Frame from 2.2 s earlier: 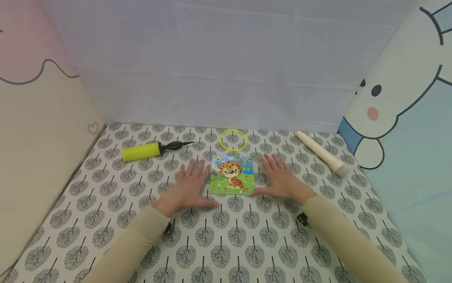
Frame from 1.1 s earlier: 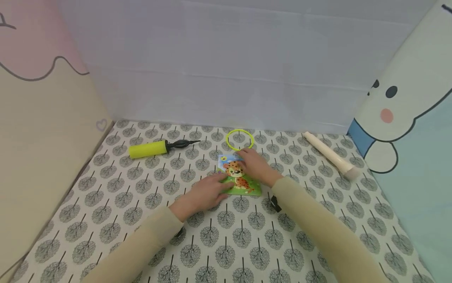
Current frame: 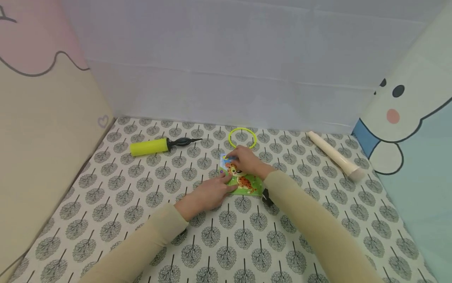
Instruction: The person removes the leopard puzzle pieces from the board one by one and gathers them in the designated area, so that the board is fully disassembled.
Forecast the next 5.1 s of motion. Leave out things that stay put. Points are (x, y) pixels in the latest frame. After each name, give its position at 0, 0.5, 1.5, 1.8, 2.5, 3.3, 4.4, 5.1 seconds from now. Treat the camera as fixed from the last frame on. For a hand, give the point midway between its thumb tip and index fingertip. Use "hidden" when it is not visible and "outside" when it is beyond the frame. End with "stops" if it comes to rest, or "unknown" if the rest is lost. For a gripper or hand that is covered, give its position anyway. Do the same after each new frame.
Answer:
puzzle piece with sky and yellow logo: (227, 163) (227, 163) (227, 162) (228, 162) (229, 161) (253, 159) (269, 163) (268, 164)
right hand: (227, 159) (227, 159) (226, 157) (226, 157) (228, 155) (253, 152) (266, 157) (266, 157)

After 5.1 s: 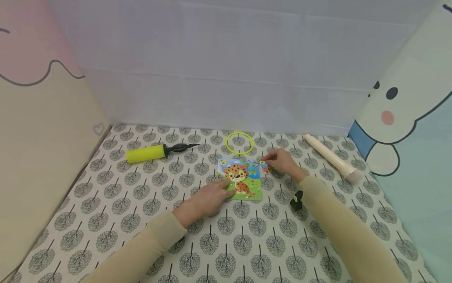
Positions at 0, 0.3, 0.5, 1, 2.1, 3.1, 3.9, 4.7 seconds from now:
puzzle piece with leopard forehead: (239, 167) (239, 167) (239, 167) (239, 167) (237, 167) (237, 167) (239, 167) (252, 162)
right hand: (264, 161) (262, 159) (256, 158) (238, 164) (232, 164) (233, 161) (234, 160) (251, 155)

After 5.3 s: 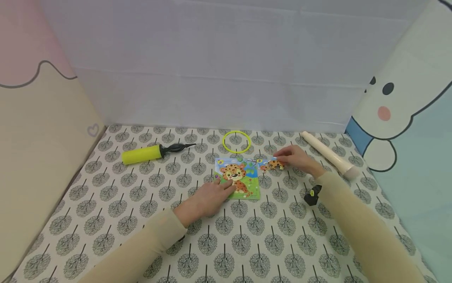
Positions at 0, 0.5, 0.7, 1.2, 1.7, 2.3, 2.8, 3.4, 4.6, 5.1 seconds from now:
right hand: (274, 157) (276, 160) (275, 160) (276, 160) (276, 161) (258, 162) (246, 165) (241, 164) stops

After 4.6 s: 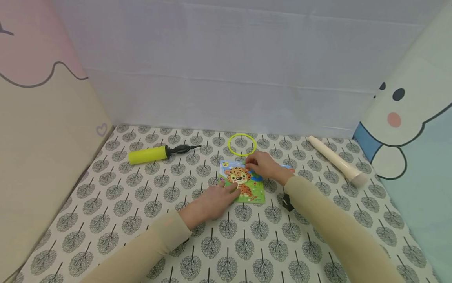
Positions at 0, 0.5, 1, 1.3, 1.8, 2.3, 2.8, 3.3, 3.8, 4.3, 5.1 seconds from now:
puzzle piece with blue pond: (255, 172) (255, 171) (256, 171) (256, 170) (267, 170) (291, 171) (303, 173) (304, 173) (303, 173) (303, 172) hidden
right hand: (244, 166) (244, 164) (246, 164) (248, 162) (261, 163) (284, 163) (295, 164) (295, 164) (295, 165) (294, 165) (263, 163)

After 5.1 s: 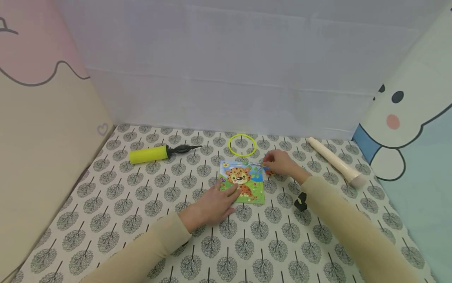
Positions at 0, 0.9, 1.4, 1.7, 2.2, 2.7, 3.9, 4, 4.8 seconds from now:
right hand: (263, 163) (231, 170) (226, 173) stops

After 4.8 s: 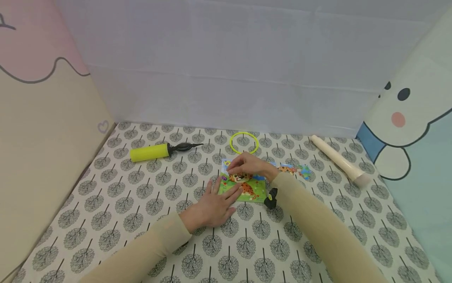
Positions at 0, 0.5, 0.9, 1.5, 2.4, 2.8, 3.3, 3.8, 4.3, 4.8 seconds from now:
puzzle piece with leopard cheek and grass: (231, 177) (232, 177) (233, 176) (250, 173) (275, 182) (273, 182) (274, 181) (274, 182) (274, 182) hidden
right hand: (227, 172) (227, 173) (229, 169) (244, 167) (271, 177) (271, 177) (271, 178) (262, 174) (245, 171) (240, 176)

